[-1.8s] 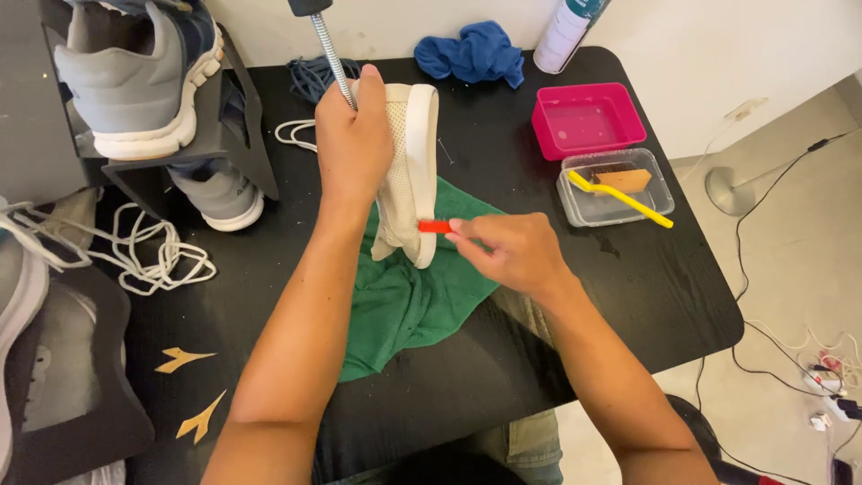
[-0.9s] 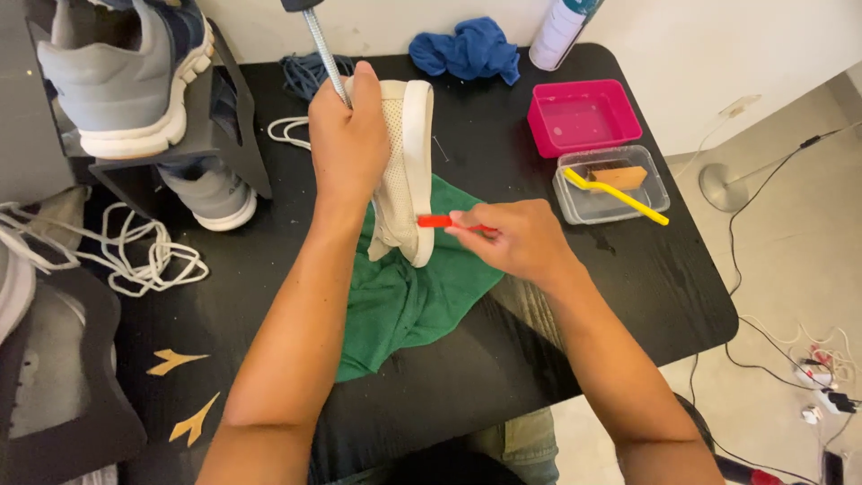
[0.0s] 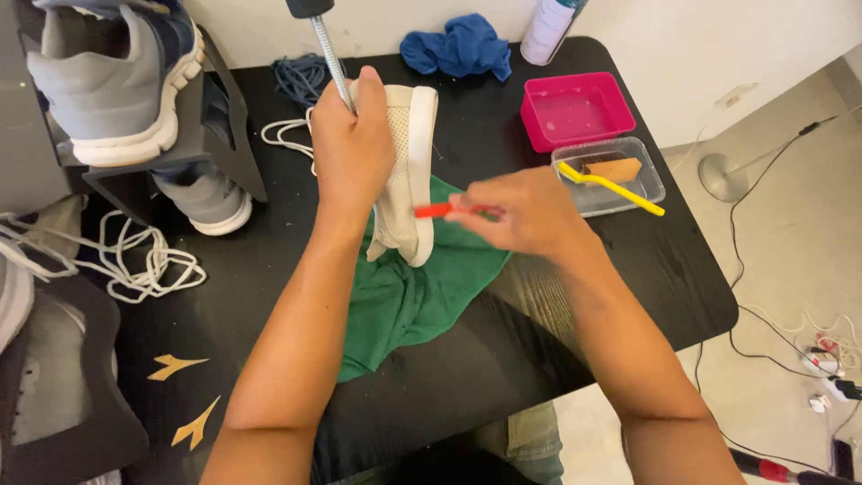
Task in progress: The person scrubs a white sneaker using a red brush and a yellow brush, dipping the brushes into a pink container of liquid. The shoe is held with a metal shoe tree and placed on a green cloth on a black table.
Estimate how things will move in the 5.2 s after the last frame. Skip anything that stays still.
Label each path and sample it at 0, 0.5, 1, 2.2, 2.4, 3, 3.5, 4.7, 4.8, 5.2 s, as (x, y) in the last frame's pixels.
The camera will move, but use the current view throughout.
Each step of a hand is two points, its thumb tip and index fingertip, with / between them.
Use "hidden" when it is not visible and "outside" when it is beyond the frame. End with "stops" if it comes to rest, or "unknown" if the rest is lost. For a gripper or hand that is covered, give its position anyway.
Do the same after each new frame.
white sneaker with metal shoe tree: (408, 172) (409, 173) (422, 179) (430, 239) (434, 243) (432, 242) (436, 248) (429, 247) (431, 242) (408, 244)
red brush: (458, 210) (449, 222) (473, 187) (470, 265) (472, 270) (454, 267) (457, 272) (450, 270) (420, 273) (456, 269)
left hand: (366, 72)/(357, 124) (369, 72)/(365, 123) (388, 81)/(394, 121) (462, 195)/(425, 207) (471, 201)/(430, 211) (472, 199)/(432, 211) (477, 201)/(439, 220) (468, 202)/(432, 211) (468, 195)/(430, 213) (441, 201)/(410, 214)
right hand: (450, 217)/(465, 216) (447, 230)/(470, 234) (473, 189)/(481, 199) (515, 273)/(488, 272) (523, 274)/(482, 277) (514, 267)/(479, 275) (514, 280)/(495, 277) (504, 275)/(496, 283) (479, 282)/(460, 275) (507, 272)/(476, 271)

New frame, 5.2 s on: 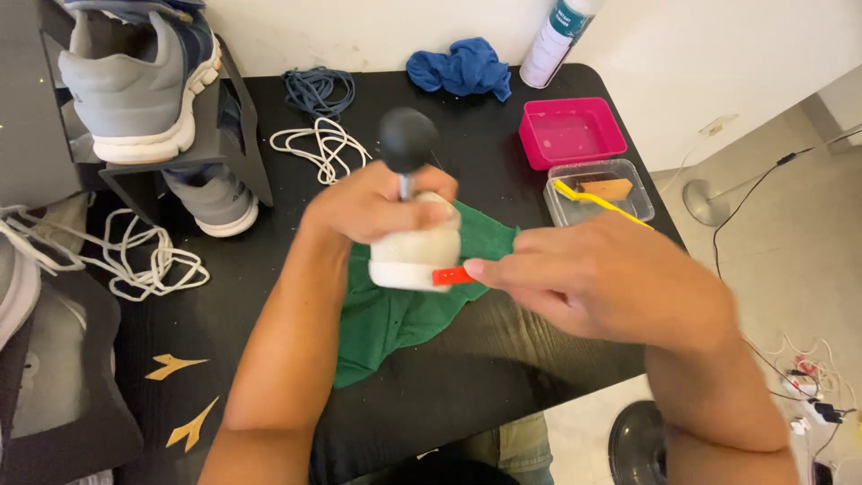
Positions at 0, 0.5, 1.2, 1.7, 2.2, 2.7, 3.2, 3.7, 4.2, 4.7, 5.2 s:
white sneaker with metal shoe tree: (415, 251) (352, 208) (355, 212) (348, 203) (342, 202) stops
red brush: (461, 275) (411, 242) (410, 237) (376, 241) (400, 230) (400, 229) (403, 230) (419, 250) (428, 257) (420, 253) (423, 249)
left hand: (448, 211)/(418, 222) (338, 152)/(342, 165) (345, 155)/(342, 172) (341, 139)/(336, 160) (335, 140)/(330, 161) (323, 143)/(319, 163) (324, 151)/(317, 170) (319, 158)/(314, 178) (321, 161)/(319, 177) (324, 151)/(318, 169) (322, 143)/(309, 160)
right hand: (509, 279)/(480, 278) (425, 248)/(427, 264) (433, 241)/(423, 251) (396, 249)/(386, 258) (414, 237)/(412, 255) (415, 234)/(416, 255) (415, 237)/(415, 255) (420, 248)/(411, 253) (431, 258)/(420, 255) (435, 257)/(430, 270) (443, 254)/(426, 245)

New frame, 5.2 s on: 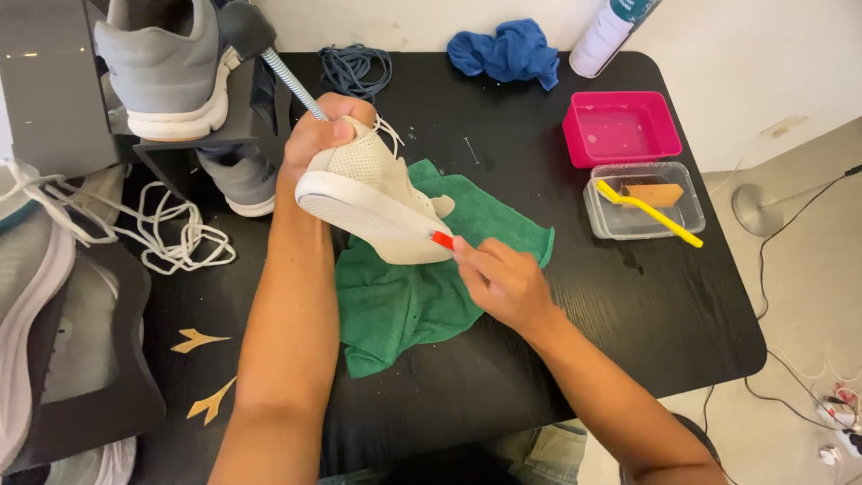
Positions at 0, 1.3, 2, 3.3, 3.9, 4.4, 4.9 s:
white sneaker with metal shoe tree: (369, 195) (370, 192) (393, 190) (437, 189) (443, 205) (447, 206) (436, 206)
red brush: (450, 244) (437, 231) (500, 235) (524, 268) (589, 246) (656, 234) (653, 221)
left hand: (354, 128)/(339, 144) (355, 115)/(339, 132) (351, 104)/(352, 131) (469, 224)/(444, 193) (458, 211)/(450, 201) (456, 210)/(452, 192) (437, 210)/(439, 187)
right hand: (471, 250)/(454, 240) (448, 235)/(460, 257) (448, 265)/(478, 231) (459, 283)/(497, 252) (554, 232)/(544, 240) (636, 244)/(628, 229) (649, 219)/(642, 205)

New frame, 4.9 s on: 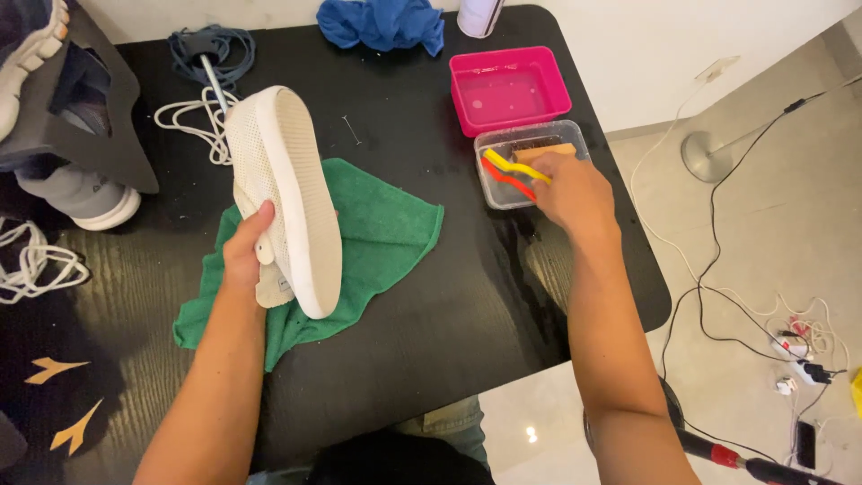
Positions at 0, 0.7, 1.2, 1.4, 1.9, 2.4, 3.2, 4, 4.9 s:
yellow brush: (528, 171) (548, 174) (503, 166) (405, 202) (366, 214) (373, 212) (344, 234) (334, 240) (327, 243)
left hand: (279, 201)/(292, 175) (273, 198)/(295, 179) (290, 208)/(290, 194) (292, 211)/(294, 199) (293, 201)/(294, 208) (289, 185)/(294, 202) (302, 194)/(297, 209) (295, 194)/(293, 210) (306, 205)/(300, 208)
right hand: (535, 184)/(531, 169) (551, 186)/(550, 176) (514, 180)/(510, 174) (407, 209)/(393, 184) (347, 225)/(363, 224) (344, 203)/(331, 177) (313, 219)/(309, 200) (295, 222)/(300, 200) (294, 224)/(297, 201)

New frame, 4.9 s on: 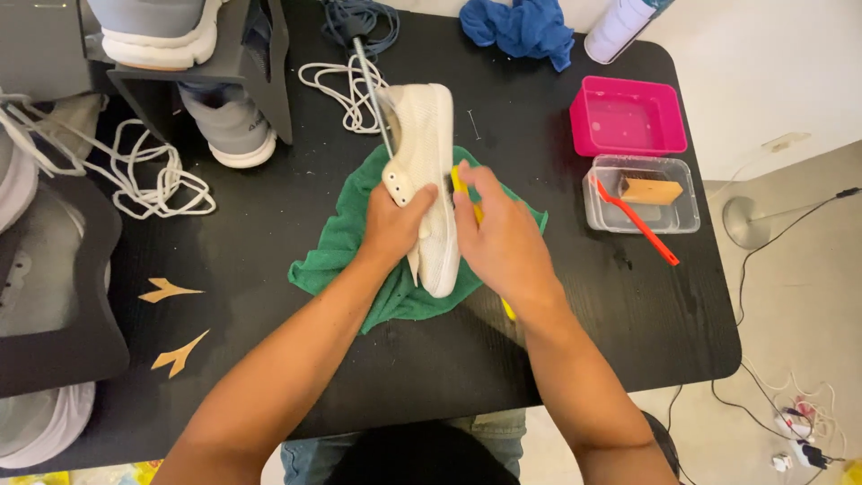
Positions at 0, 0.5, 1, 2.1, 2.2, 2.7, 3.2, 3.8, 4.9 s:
white sneaker with metal shoe tree: (423, 182) (421, 181) (435, 189) (442, 194) (442, 195) (437, 195) stops
red brush: (634, 220) (634, 220) (634, 220) (634, 220) (634, 220) (634, 220) (634, 220) (634, 220) (672, 192)
yellow brush: (481, 226) (484, 231) (505, 207) (505, 227) (499, 245) (562, 203) (659, 209) (634, 198) (668, 213)
left hand: (437, 186)/(424, 187) (435, 183)/(425, 187) (438, 190)/(431, 194) (442, 197)/(437, 199) (444, 198)/(438, 199) (437, 196)/(432, 189) (452, 195)/(450, 187) stops
right hand: (461, 202)/(458, 180) (461, 213)/(459, 195) (487, 219)/(484, 208) (478, 234)/(489, 244) (473, 256)/(490, 261) (530, 200)/(538, 191) (630, 210)/(632, 199) (619, 202)/(622, 193) (653, 201)/(655, 191)

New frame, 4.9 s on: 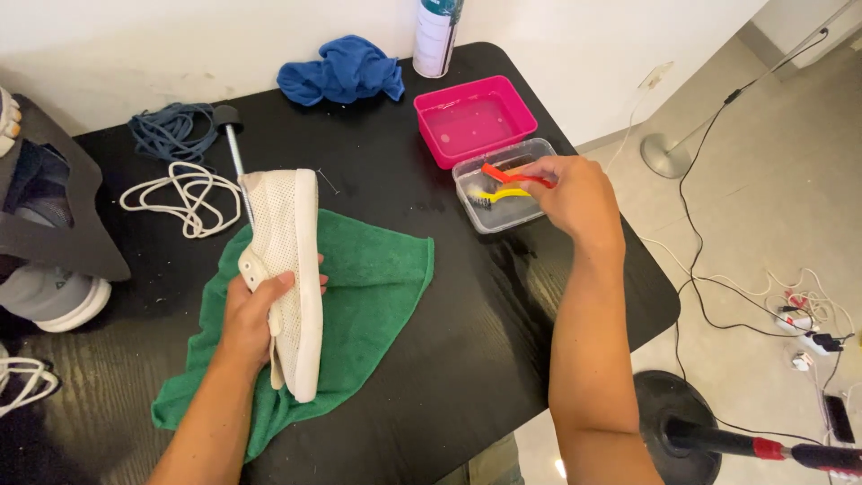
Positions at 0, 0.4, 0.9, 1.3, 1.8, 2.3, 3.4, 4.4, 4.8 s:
white sneaker with metal shoe tree: (287, 272) (288, 276) (302, 272) (297, 272) (302, 259) (303, 269) (309, 266) stops
red brush: (523, 178) (512, 157) (476, 150) (484, 135) (473, 143) (362, 277) (364, 282) (362, 298) (366, 280)
left hand: (298, 266)/(300, 258) (300, 269)/(301, 261) (308, 272)/(310, 261) (313, 268)/(313, 258) (294, 261)/(305, 246) (308, 268)/(311, 265) (312, 265)/(312, 268) stops
right hand: (521, 189)/(520, 178) (516, 171)/(511, 153) (480, 160)/(476, 146) (489, 152)/(489, 127) (485, 161)/(473, 134) (353, 274)/(349, 277) (349, 290)/(356, 290) (357, 304)/(364, 308) (356, 284)/(366, 288)

